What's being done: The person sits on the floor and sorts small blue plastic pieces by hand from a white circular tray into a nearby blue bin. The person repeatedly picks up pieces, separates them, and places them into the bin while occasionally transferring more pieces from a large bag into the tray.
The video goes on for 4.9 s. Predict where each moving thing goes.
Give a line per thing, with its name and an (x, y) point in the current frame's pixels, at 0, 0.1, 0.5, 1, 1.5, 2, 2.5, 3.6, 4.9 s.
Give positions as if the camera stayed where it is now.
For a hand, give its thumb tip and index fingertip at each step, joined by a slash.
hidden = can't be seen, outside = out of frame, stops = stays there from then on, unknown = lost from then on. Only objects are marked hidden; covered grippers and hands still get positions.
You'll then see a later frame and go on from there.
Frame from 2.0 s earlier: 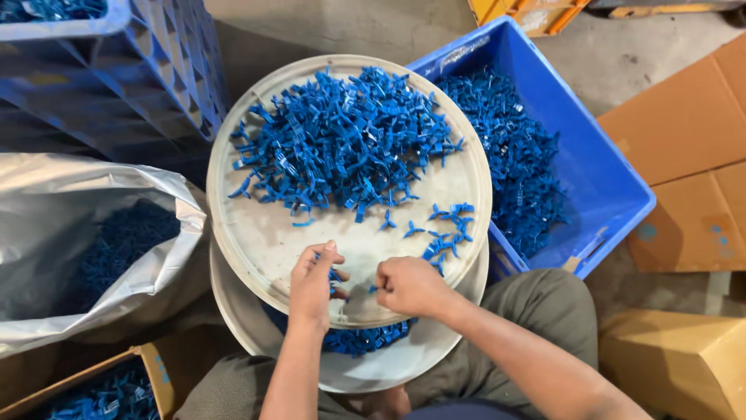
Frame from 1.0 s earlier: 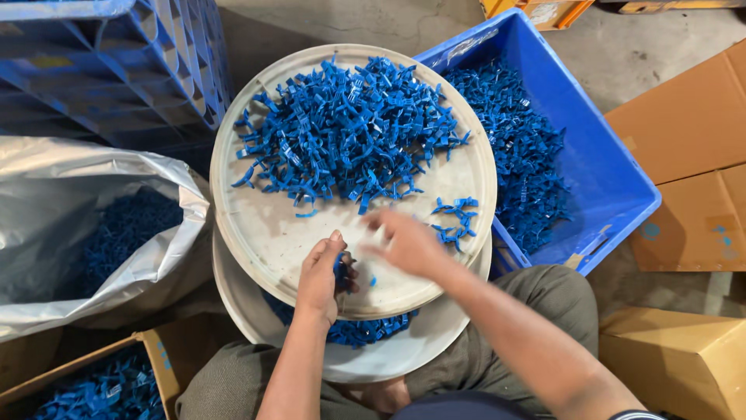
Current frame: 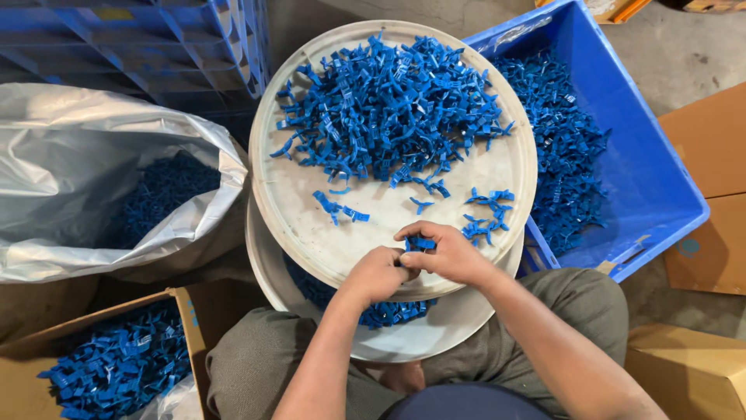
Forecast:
handful of blue plastic pieces: (399, 261) (395, 254) (350, 244) (326, 232) (367, 237) (343, 239) (353, 238) (379, 245) (374, 241)
left hand: (412, 268)/(411, 269) (408, 262)/(408, 268) (346, 220)/(348, 223) (331, 213)/(333, 212) (384, 224)/(385, 243) (340, 206)/(349, 224) (352, 211)/(359, 215) (394, 244)/(386, 245) (395, 237)/(393, 244)
right hand: (405, 260)/(398, 241) (404, 257)/(405, 236) (388, 250)/(392, 224) (367, 227)/(378, 217) (380, 246)/(381, 233) (413, 229)/(395, 229) (437, 273)/(437, 264) (414, 259)/(415, 250) (405, 287)/(401, 282)

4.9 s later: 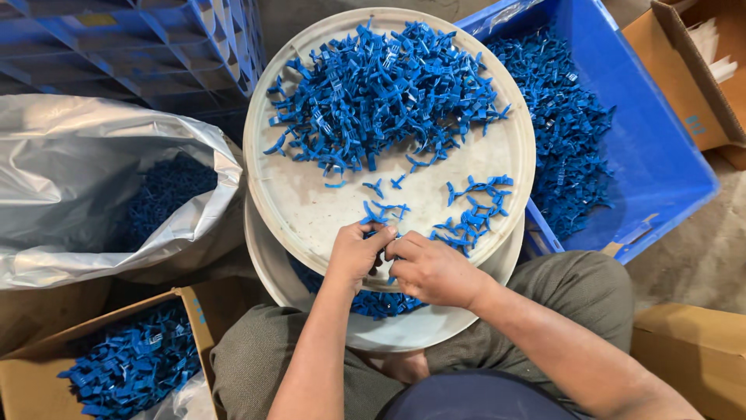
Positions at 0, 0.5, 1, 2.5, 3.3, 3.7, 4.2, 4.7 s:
handful of blue plastic pieces: (372, 234) (393, 252) (369, 242) (354, 240) (328, 242) (352, 242) (211, 219) (146, 215)
left hand: (393, 230)/(391, 237) (411, 265)/(410, 263) (380, 217)/(378, 227) (354, 209)/(356, 220) (313, 217)/(319, 225) (341, 214)/(344, 219) (163, 194)/(179, 199) (91, 206)/(105, 192)
right hand: (403, 280)/(398, 275) (421, 241)/(413, 221) (435, 240)/(439, 213) (417, 199)/(422, 193) (422, 209)/(432, 198) (423, 219)/(436, 212) (287, 184)/(282, 169) (311, 232)/(312, 209)

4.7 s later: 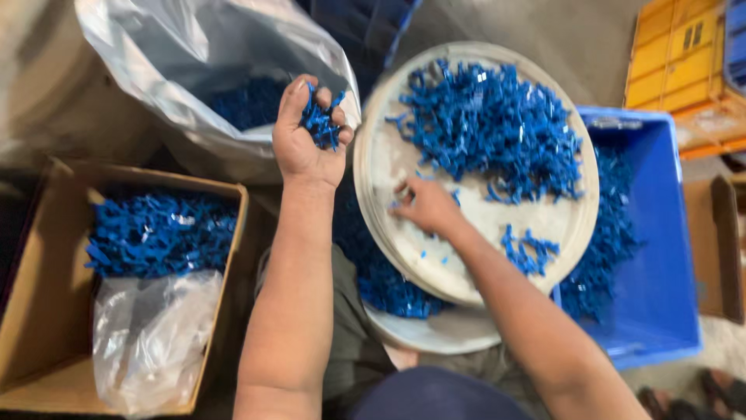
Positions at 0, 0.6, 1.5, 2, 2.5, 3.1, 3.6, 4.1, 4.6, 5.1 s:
small pile of blue plastic pieces: (528, 251) (528, 251) (508, 269) (510, 275) (480, 271) (518, 298) (471, 256) (477, 275) (476, 278) (486, 298)
left hand: (296, 89)/(306, 86) (203, 85)/(216, 90) (440, 251)/(429, 227) (477, 292)/(488, 243) (452, 280)/(458, 250) (465, 309)/(474, 282) (452, 261)/(459, 241) (451, 270)/(461, 248) (454, 282)/(456, 271) (465, 309)/(462, 304)
right hand: (391, 212)/(400, 196) (393, 158)/(392, 141) (474, 286)/(472, 265) (510, 269)/(519, 250) (469, 279)/(466, 262) (507, 324)/(499, 303) (465, 262)/(467, 251) (467, 289)/(468, 268) (469, 296)/(467, 270) (478, 309)/(477, 292)

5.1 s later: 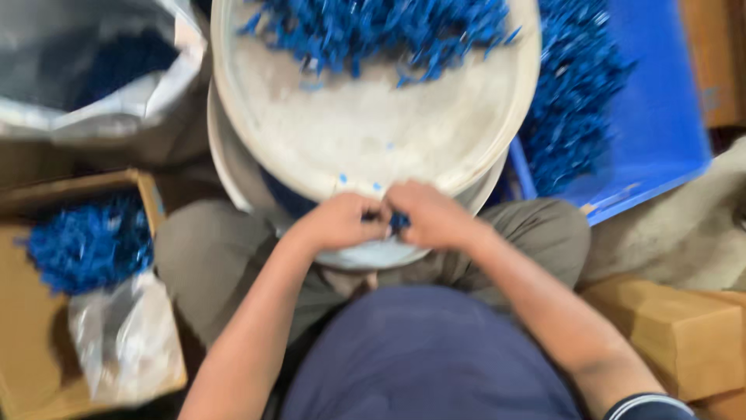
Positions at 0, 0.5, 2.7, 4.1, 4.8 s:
handful of blue plastic pieces: hidden hidden hidden (350, 156) (384, 183)
left hand: (383, 235)/(383, 229) (388, 261)/(391, 247) (336, 145)/(331, 138) (365, 148)/(355, 136) (403, 171)/(404, 181)
right hand: (399, 229)/(392, 212) (430, 177)/(429, 154) (431, 141)/(423, 131) (433, 174)/(421, 164) (408, 178)/(410, 173)

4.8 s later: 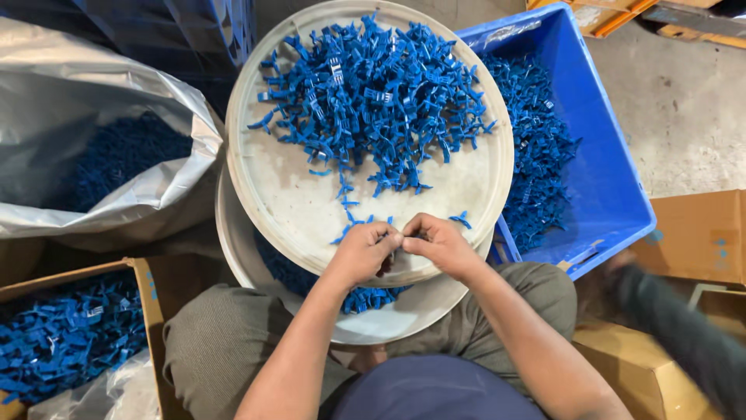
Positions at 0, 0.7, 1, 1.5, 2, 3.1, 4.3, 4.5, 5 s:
handful of blue plastic pieces: (382, 247) (312, 198) (341, 202) (373, 213) (377, 217) (341, 188) (342, 209) (360, 217) (359, 231)
left hand: (400, 236)/(401, 244) (334, 186)/(327, 182) (359, 195)/(352, 191) (388, 200)/(385, 218) (378, 196)/(389, 202) (359, 184)/(357, 184) (348, 184)/(345, 186) (377, 201)/(374, 195) (358, 194)/(359, 202)
right hand: (406, 242)/(406, 237) (369, 197)/(356, 189) (385, 196)/(387, 190) (410, 185)/(405, 190) (420, 179)/(407, 183) (385, 211)/(386, 208) (411, 210)/(415, 206) (415, 216)/(421, 198) (434, 210)/(437, 199)

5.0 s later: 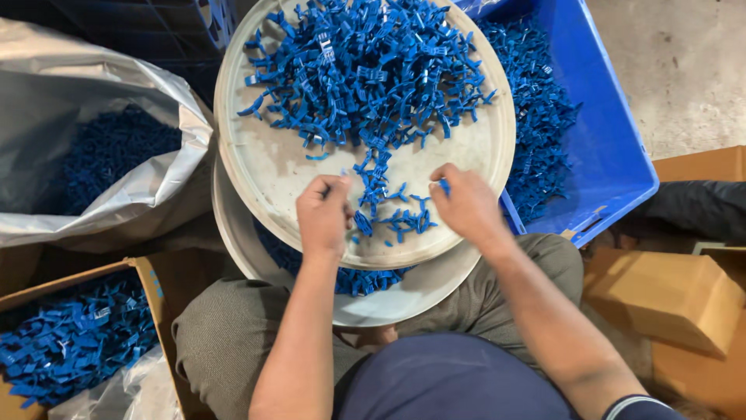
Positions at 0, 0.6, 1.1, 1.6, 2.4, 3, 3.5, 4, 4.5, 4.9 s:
handful of blue plastic pieces: (353, 217) (340, 203) (334, 199) (352, 209) (363, 205) (357, 211) (366, 211) (369, 210) (333, 175) (331, 179)
left hand: (349, 178)/(351, 187) (337, 184)/(327, 174) (341, 175)/(334, 173) (363, 180)/(362, 188) (379, 185)/(381, 188) (358, 175)/(365, 182) (390, 217)/(374, 208) (391, 222)/(372, 211) (334, 166)/(333, 169) (336, 167)/(326, 153)
right hand: (430, 189)/(432, 178) (439, 192)/(440, 186) (380, 202)/(383, 188) (409, 181)/(387, 170) (411, 176)/(407, 173) (401, 183)/(400, 171) (379, 193)/(388, 188) (376, 187)/(377, 191) (424, 170)/(428, 161) (384, 179)/(374, 172)

